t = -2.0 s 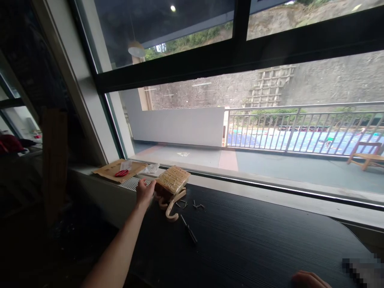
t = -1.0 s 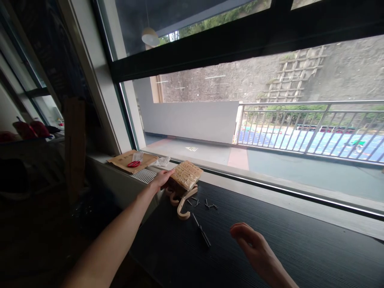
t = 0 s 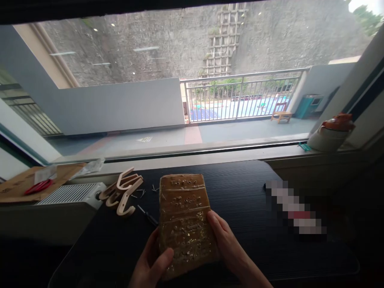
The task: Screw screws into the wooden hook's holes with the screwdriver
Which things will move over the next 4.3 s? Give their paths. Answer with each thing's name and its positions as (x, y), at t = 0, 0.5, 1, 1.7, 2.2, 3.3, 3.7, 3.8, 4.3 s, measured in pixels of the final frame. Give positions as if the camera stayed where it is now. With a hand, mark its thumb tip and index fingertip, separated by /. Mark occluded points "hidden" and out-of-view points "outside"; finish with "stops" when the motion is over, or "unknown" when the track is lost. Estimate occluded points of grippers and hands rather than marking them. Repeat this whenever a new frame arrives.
tape-wrapped wooden block: (185, 224) (186, 241) (193, 227) (190, 226) (193, 229) (196, 226) (198, 234) (198, 232) (205, 232)
left hand: (171, 241)/(167, 224) (170, 246)/(165, 223) (177, 229)/(176, 210) (165, 220)/(166, 209) (168, 221)/(168, 207) (178, 225)/(175, 207) (176, 237)/(178, 216) (179, 233)/(179, 213) (188, 228)/(182, 209)
right hand: (210, 212)/(197, 209) (207, 234)/(197, 220) (211, 226)/(203, 204) (214, 224)/(213, 208) (219, 229)/(218, 215) (217, 215)/(213, 200) (217, 232)/(219, 204) (218, 229)/(219, 204) (220, 219)/(219, 201)

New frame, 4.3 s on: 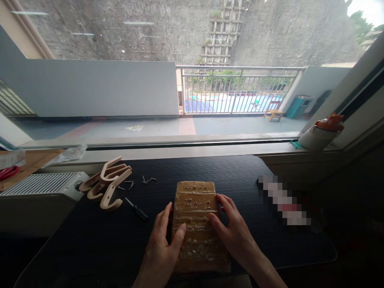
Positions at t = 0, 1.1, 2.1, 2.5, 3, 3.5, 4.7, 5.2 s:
tape-wrapped wooden block: (198, 226) (202, 219) (200, 216) stops
black-handled screwdriver: (137, 209) (137, 209) (140, 198) (160, 195) (217, 174) (221, 173) hidden hidden
wooden hook: (110, 168) (110, 168) (99, 168) (102, 165) (167, 165) (186, 182) hidden hidden
left hand: (180, 224)/(174, 203) (168, 226)/(164, 210) (99, 169)/(97, 167) (104, 169)/(102, 167) (162, 167)/(164, 167) (184, 179)/(186, 183) unknown
right hand: (214, 214)/(214, 196) (211, 202)/(209, 188) (144, 203)/(150, 208) (160, 200)/(167, 207) (212, 180)/(211, 180) (210, 179)/(209, 174) unknown

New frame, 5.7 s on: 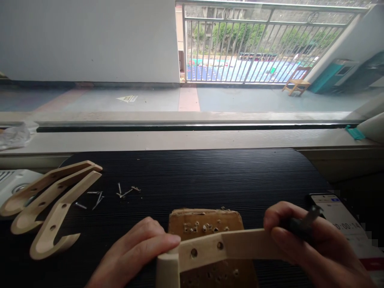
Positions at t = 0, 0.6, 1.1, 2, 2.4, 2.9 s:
tape-wrapped wooden block: (209, 256) (209, 256) (209, 256) (207, 268) (193, 281) outside
black-handled screwdriver: (304, 224) (323, 202) (326, 207) outside hidden outside
wooden hook: (216, 246) (224, 210) (198, 214) outside outside outside
left hand: (163, 264)/(171, 238) (158, 237)/(154, 204) (160, 238)/(153, 225) (184, 262)/(170, 260) outside/(136, 279) outside/(150, 247)
right hand: (271, 230)/(271, 234) (283, 202)/(279, 201) (287, 210)/(268, 200) unknown

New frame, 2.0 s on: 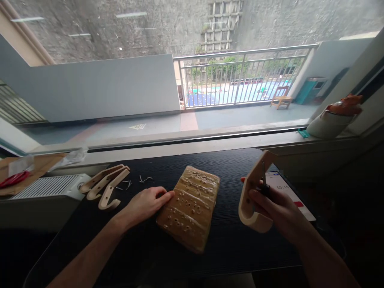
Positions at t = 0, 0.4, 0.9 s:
tape-wrapped wooden block: (190, 207) (180, 202) (188, 233)
black-handled screwdriver: (265, 186) (231, 187) (227, 204)
wooden hook: (250, 192) (218, 203) (216, 218)
left hand: (175, 191)/(170, 202) (153, 210)/(154, 203) (163, 212)/(160, 187)
right hand: (250, 191)/(243, 183) (220, 199)/(212, 188) (216, 214)/(208, 208)

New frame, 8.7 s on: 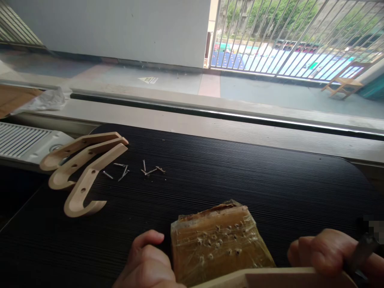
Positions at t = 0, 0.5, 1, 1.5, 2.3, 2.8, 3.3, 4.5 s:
black-handled screwdriver: hidden hidden (290, 214) hidden (279, 202) (280, 203) (283, 207) (283, 217)
wooden hook: hidden (224, 255) (219, 242) (221, 264) (213, 256) (214, 241) (217, 248) (233, 259)

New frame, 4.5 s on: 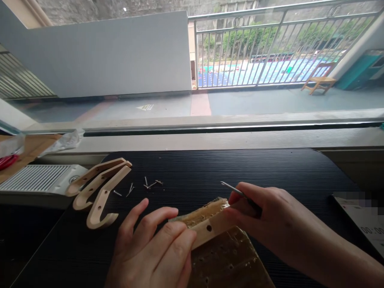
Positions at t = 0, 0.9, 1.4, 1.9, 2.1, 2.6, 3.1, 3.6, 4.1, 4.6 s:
black-handled screwdriver: (245, 198) (245, 199) (247, 200) (247, 198) (243, 196) (254, 182) (247, 176) (247, 178) (246, 180) (246, 185)
wooden hook: (208, 229) (208, 230) (208, 232) (207, 233) (206, 233) (205, 233) (206, 233) (209, 233) (208, 234) (207, 238)
left hand: (185, 240)/(200, 240) (182, 239)/(194, 236) (183, 237)/(198, 243) (183, 238)/(189, 235) (184, 240)/(188, 242) (182, 238)/(184, 231) (190, 243)/(196, 234) (194, 245)/(199, 238) (193, 248)/(197, 240) (188, 247)/(195, 244)
right hand: (235, 212)/(244, 218) (235, 212)/(242, 216) (236, 211)/(242, 217) (233, 210)/(240, 214) (233, 210)/(241, 213) (231, 198)/(234, 202) (227, 190)/(233, 194) (230, 190)/(241, 198) (229, 193)/(237, 199) (229, 197)/(233, 200)

